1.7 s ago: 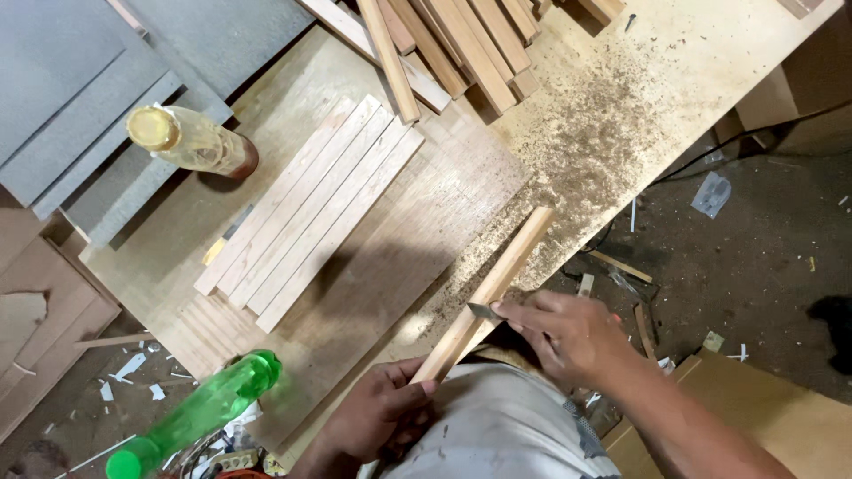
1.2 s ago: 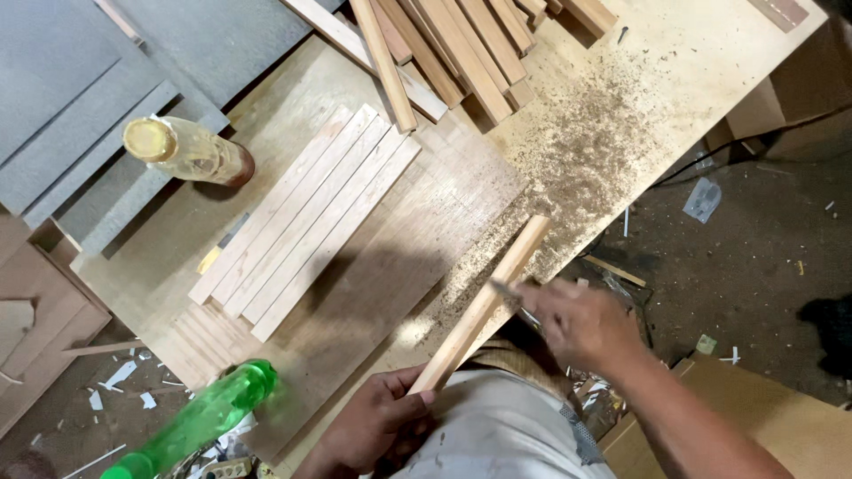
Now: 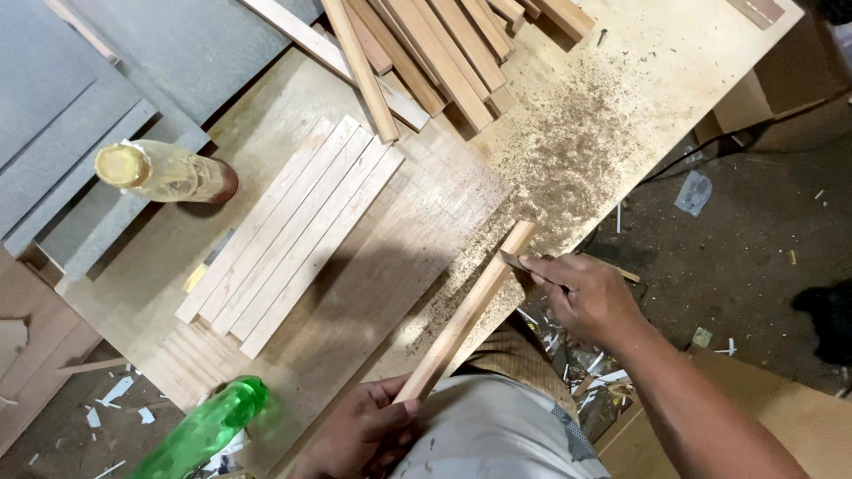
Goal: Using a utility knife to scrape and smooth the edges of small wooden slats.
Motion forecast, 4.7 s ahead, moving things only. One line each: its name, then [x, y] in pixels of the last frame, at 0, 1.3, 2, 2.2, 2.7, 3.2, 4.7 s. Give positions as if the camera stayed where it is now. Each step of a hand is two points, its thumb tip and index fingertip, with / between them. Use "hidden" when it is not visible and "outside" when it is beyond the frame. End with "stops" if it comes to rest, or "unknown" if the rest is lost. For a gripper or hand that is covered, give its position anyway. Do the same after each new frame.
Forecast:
red and black utility knife: [555, 279] [555, 278] [565, 260] [569, 254] [560, 267] [528, 332] [505, 379]
left hand: [421, 404]/[444, 386] [420, 406]/[441, 378] [417, 403]/[439, 382] [415, 402]/[439, 379] [414, 402]/[436, 379] [415, 404]/[438, 379] [420, 433]/[411, 447]
right hand: [543, 288]/[519, 269] [544, 278]/[526, 253] [548, 269]/[534, 245] [557, 257]/[539, 234] [546, 264]/[533, 238] [515, 309]/[488, 291] [493, 391]/[455, 376]

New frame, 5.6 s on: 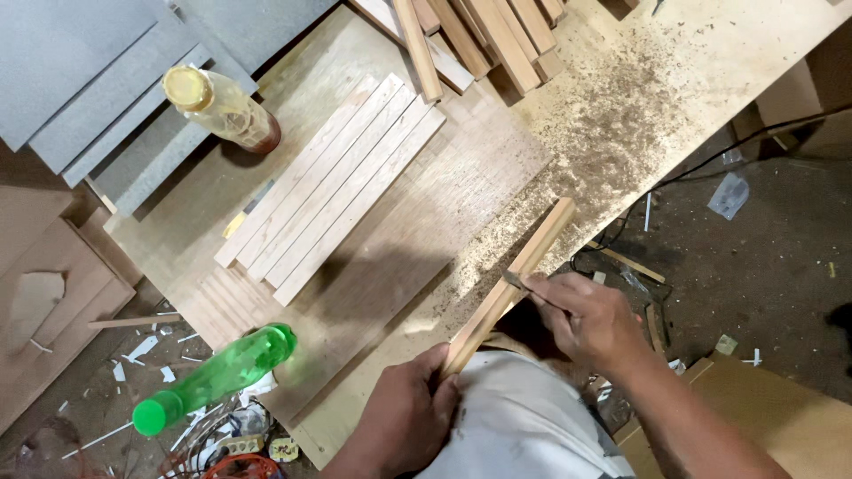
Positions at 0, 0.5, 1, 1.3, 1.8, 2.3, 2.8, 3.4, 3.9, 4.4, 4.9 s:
light brown wooden slat: [506, 293] [506, 292] [503, 291] [504, 289] [501, 289] [500, 289] [498, 289] [494, 294] [490, 289] [438, 251] [504, 331]
red and black utility knife: [563, 306] [556, 314] [589, 268] [595, 271] [604, 253] [601, 253] [608, 252] [621, 231] [611, 234] [574, 307] [650, 323]
left hand: [453, 383]/[447, 393] [450, 384]/[470, 375] [452, 377]/[463, 369] [451, 378]/[466, 371] [451, 375]/[465, 363] [446, 372]/[460, 345] [444, 372]/[451, 361] [445, 370]/[449, 353] [441, 352]/[451, 362] [514, 294]/[521, 302] [465, 324]/[438, 297]
right hand: [537, 311]/[519, 291] [536, 312]/[515, 293] [562, 273]/[543, 252] [566, 268]/[549, 251] [576, 256]/[559, 238] [575, 253]/[557, 232] [581, 247]/[565, 227] [591, 233]/[580, 208] [594, 229]/[586, 211] [538, 321]/[527, 296] [626, 353]/[610, 348]

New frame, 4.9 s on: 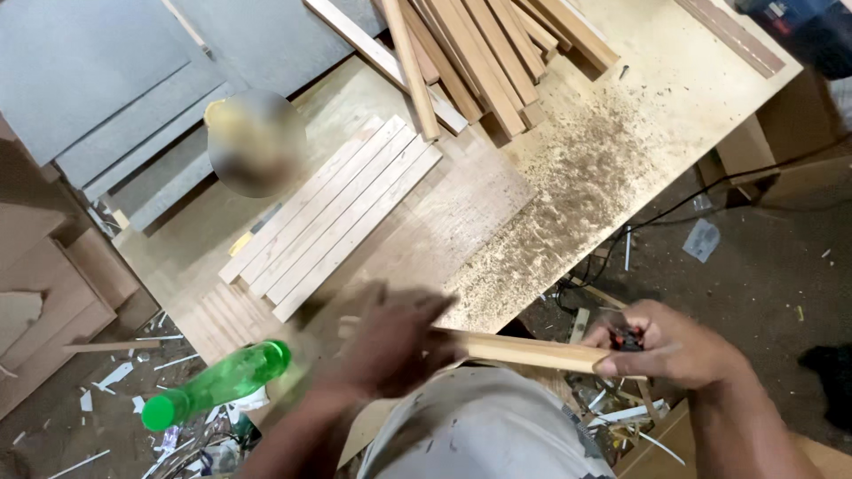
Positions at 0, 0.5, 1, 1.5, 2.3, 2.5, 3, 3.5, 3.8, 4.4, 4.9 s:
light brown wooden slat: [493, 347] [468, 319] [475, 321] stops
red and black utility knife: [623, 342] [581, 322] [532, 344] [550, 308] [567, 303] [547, 324] [555, 299] [551, 315] [530, 336] [562, 301] [570, 291]
left hand: [456, 339]/[432, 314] [445, 360]/[427, 374] [449, 371]/[434, 383] [448, 375]/[433, 383] [445, 380]/[434, 383] [447, 379]/[434, 383] [446, 372]/[436, 381] [448, 376]/[436, 382] [450, 375]/[438, 382] [451, 375]/[435, 382] [449, 376]/[429, 382]
right hand: [602, 368]/[588, 366] [573, 307]/[569, 273] [516, 342]/[495, 313] [529, 306]/[508, 290] [539, 312]/[520, 289] [533, 315]/[509, 304] [533, 295]/[525, 298] [530, 305]/[513, 304] [512, 326]/[482, 312] [539, 292]/[521, 272] [546, 287]/[529, 264]

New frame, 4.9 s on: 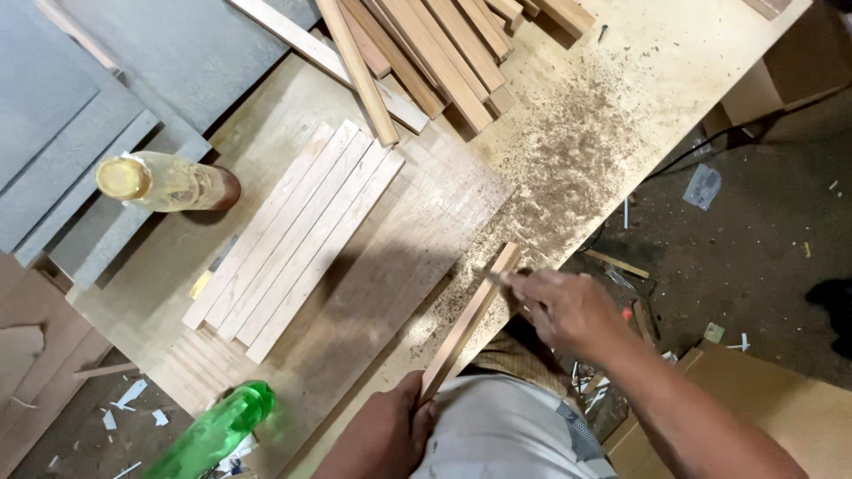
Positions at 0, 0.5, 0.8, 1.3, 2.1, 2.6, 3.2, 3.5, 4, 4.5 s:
light brown wooden slat: [457, 338] [456, 337] [456, 336] [454, 336] [455, 346] [450, 340] [456, 336] [438, 345] [437, 363] [435, 355]
red and black utility knife: [555, 297] [556, 293] [574, 276] [566, 272] [578, 290] [565, 278] [572, 266] [583, 303] [504, 375] [504, 355]
left hand: [435, 406]/[414, 414] [435, 405]/[415, 413] [436, 405]/[415, 415] [434, 404]/[420, 413] [428, 409]/[426, 370] [435, 399]/[429, 392] [441, 401]/[431, 409] [407, 419]/[408, 400] [406, 431]/[420, 395] [403, 426]/[425, 386]
right hand: [529, 296]/[509, 271] [534, 292]/[512, 263] [540, 279]/[527, 254] [535, 282]/[524, 253] [548, 290]/[533, 261] [534, 287]/[517, 262] [550, 271]/[539, 243] [576, 270]/[565, 264] [492, 373]/[467, 360] [488, 346]/[454, 340]

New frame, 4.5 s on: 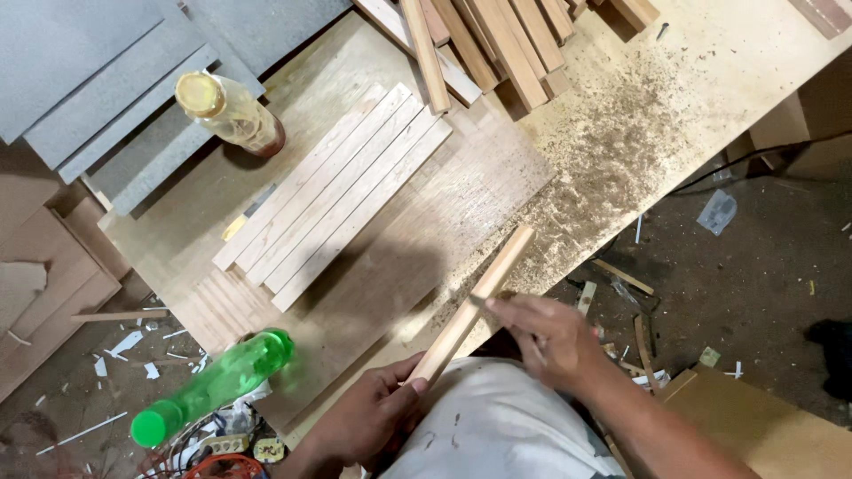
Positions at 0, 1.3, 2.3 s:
red and black utility knife: [532, 326] [539, 311] [560, 275]
right hand: [515, 318]/[487, 304] [530, 302]/[491, 281] [537, 278]/[518, 256]

